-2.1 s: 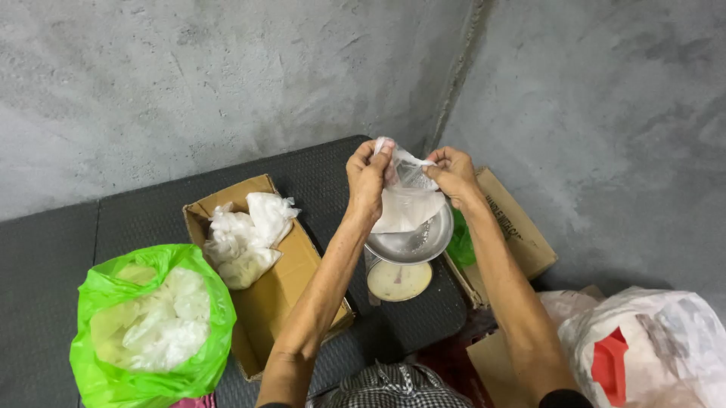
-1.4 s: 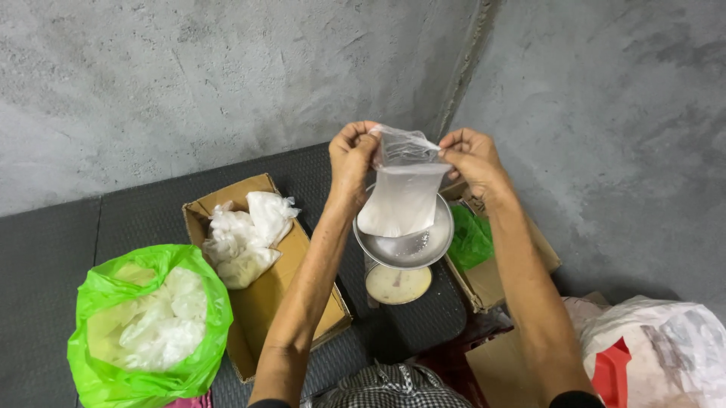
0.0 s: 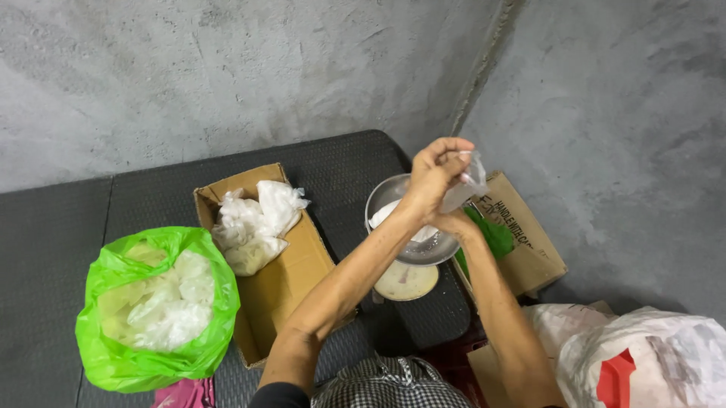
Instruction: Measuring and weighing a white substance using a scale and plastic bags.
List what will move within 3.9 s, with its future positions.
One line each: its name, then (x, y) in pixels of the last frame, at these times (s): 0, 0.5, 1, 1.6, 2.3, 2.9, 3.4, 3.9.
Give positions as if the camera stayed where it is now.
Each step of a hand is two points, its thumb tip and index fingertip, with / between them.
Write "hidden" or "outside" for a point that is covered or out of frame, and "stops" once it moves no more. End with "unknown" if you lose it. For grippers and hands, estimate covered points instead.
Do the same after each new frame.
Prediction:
small clear plastic bag of white powder: (422, 218) (425, 205) (429, 208) (423, 216) (408, 232) (437, 255) (414, 239) (411, 219)
left hand: (468, 158)/(470, 146) (411, 244)/(401, 187) (425, 255)/(404, 195) (435, 217)/(434, 219) (418, 220)/(418, 212) (451, 222)/(451, 216) (408, 218)/(411, 215) (405, 217)/(407, 218)
right hand: (409, 222)/(416, 188) (409, 199)/(413, 186) (420, 196)/(425, 183) (420, 185)/(423, 175) (473, 245)/(474, 241) (455, 201)/(442, 207) (427, 213)/(429, 203) (408, 233)/(413, 222)

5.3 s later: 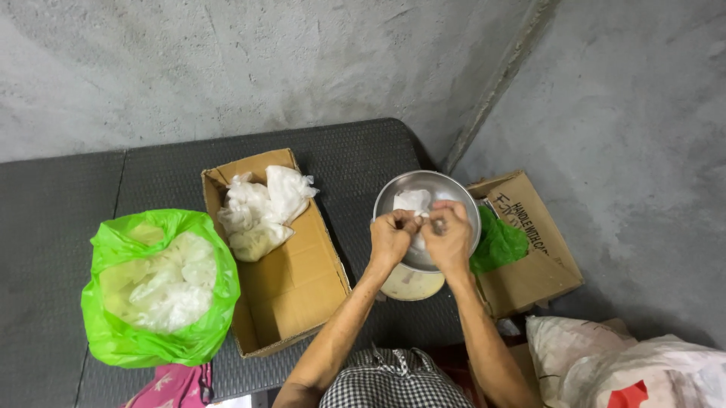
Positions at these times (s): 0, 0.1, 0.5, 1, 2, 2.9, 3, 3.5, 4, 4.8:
small clear plastic bag of white powder: (416, 212) (415, 213) (427, 229) (423, 216) (304, 269) (315, 226) (314, 223) (310, 229) stops
left hand: (418, 219)/(416, 216) (411, 217)/(411, 211) (417, 225)/(415, 215) (401, 218)/(397, 201) (275, 249)/(280, 246) (315, 272)/(310, 243) (318, 271)/(304, 238) (248, 269)/(258, 257) (172, 282)/(166, 277) (158, 294)/(148, 283)
right hand: (424, 222)/(429, 218) (423, 228)/(425, 222) (435, 211)/(435, 207) (422, 207)/(430, 204) (297, 273)/(298, 265) (305, 268)/(306, 241) (313, 263)/(308, 236) (295, 262)/(288, 253) (199, 308)/(192, 292) (212, 293)/(204, 273)

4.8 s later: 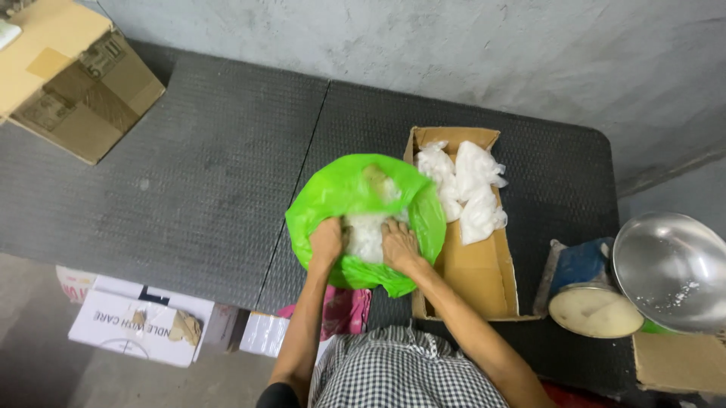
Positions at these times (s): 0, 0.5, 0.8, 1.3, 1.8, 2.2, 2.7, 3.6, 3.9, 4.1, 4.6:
small clear plastic bag: hidden (366, 228) (366, 229) (398, 228) (484, 284) (570, 393) outside outside outside outside outside
left hand: (349, 228)/(341, 214) (345, 213)/(348, 219) (317, 208)/(322, 213) (395, 239)/(388, 218) (468, 266)/(473, 268) (567, 379)/(569, 380) (602, 392)/(596, 404) outside outside outside outside
right hand: (387, 246)/(384, 224) (371, 216)/(369, 205) (404, 209)/(404, 206) (417, 222)/(413, 214) (532, 303)/(527, 301) outside/(627, 407) outside outside outside outside outside

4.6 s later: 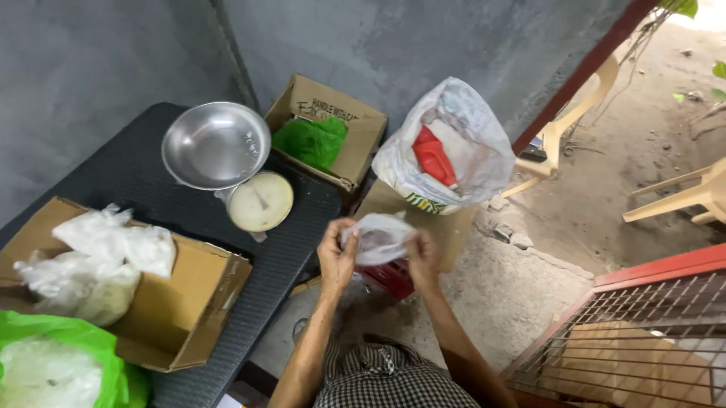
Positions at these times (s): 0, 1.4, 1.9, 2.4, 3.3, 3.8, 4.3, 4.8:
small clear plastic bag: (379, 239) hidden hidden hidden hidden hidden hidden (358, 173)
red plastic scoop: (432, 155) (430, 160) (455, 169) (450, 175) (417, 162) (443, 152) (433, 154) (455, 154)
left hand: (358, 233)/(356, 225) (404, 152)/(391, 133) (408, 143)/(403, 126) (395, 162)/(390, 143) (397, 164)/(389, 145) (398, 145)/(385, 138) (392, 146)/(380, 134) (354, 143)/(351, 145)
right hand: (408, 237)/(406, 238) (442, 154)/(452, 147) (468, 157)/(468, 162) (461, 172)/(459, 171) (423, 162)/(428, 154) (457, 160)/(463, 158) (446, 163)/(451, 156) (473, 162)/(479, 161)

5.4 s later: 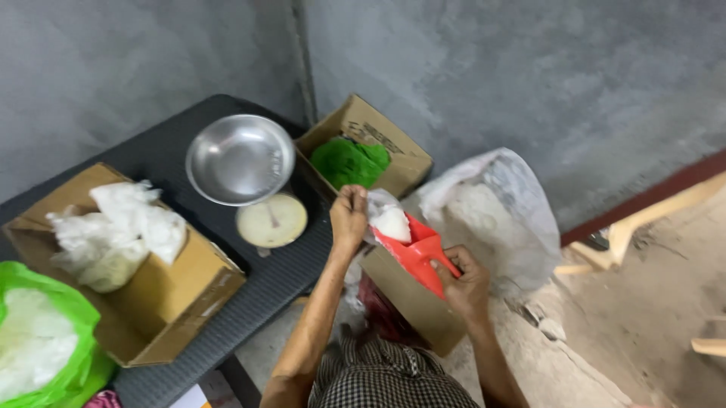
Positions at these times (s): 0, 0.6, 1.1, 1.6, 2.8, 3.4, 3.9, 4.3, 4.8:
small clear plastic bag: (379, 206) (265, 154) (242, 166) (231, 162) (238, 165) (244, 163) (237, 156) (228, 145) (228, 145)
red plastic scoop: (416, 248) (311, 185) (262, 171) (246, 148) (228, 141) (240, 137) (279, 141) (396, 172) (486, 242)
left hand: (360, 189)/(361, 192) (245, 139)/(255, 140) (232, 150)/(236, 139) (208, 145)/(213, 134) (214, 141)/(224, 133) (224, 147)/(227, 133) (222, 146)/(204, 121) (216, 142)/(196, 116) (403, 209)/(399, 180)
right hand: (435, 261)/(439, 261) (328, 193)/(333, 191) (274, 174)/(280, 166) (263, 132)/(250, 126) (240, 135)/(230, 128) (240, 140)/(247, 126) (310, 148)/(310, 136) (422, 186)/(431, 182) (500, 252)/(514, 247)

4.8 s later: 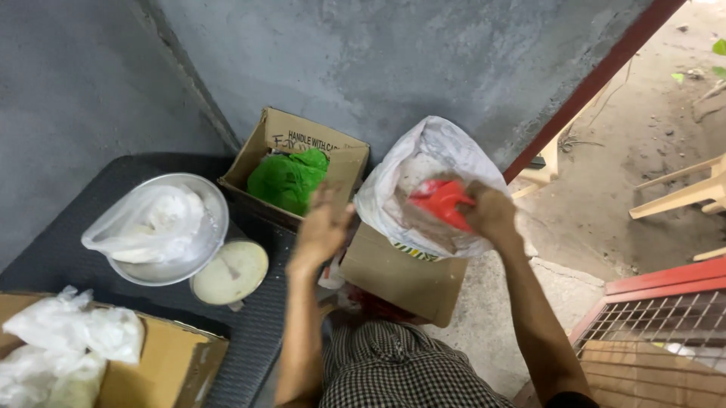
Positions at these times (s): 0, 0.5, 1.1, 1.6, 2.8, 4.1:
red plastic scoop: (442, 201) (425, 196) (426, 196) (419, 227) (403, 212) (409, 192)
left hand: (352, 206)/(337, 180) (384, 226)/(359, 187) (383, 209)/(373, 182) (381, 216)/(372, 187) (384, 215)/(372, 187) (384, 197)/(364, 182)
right hand: (458, 205)/(468, 195) (435, 203)/(440, 192) (437, 199)/(440, 185) (426, 227)/(409, 211) (415, 215)/(411, 203) (422, 203)/(431, 194)

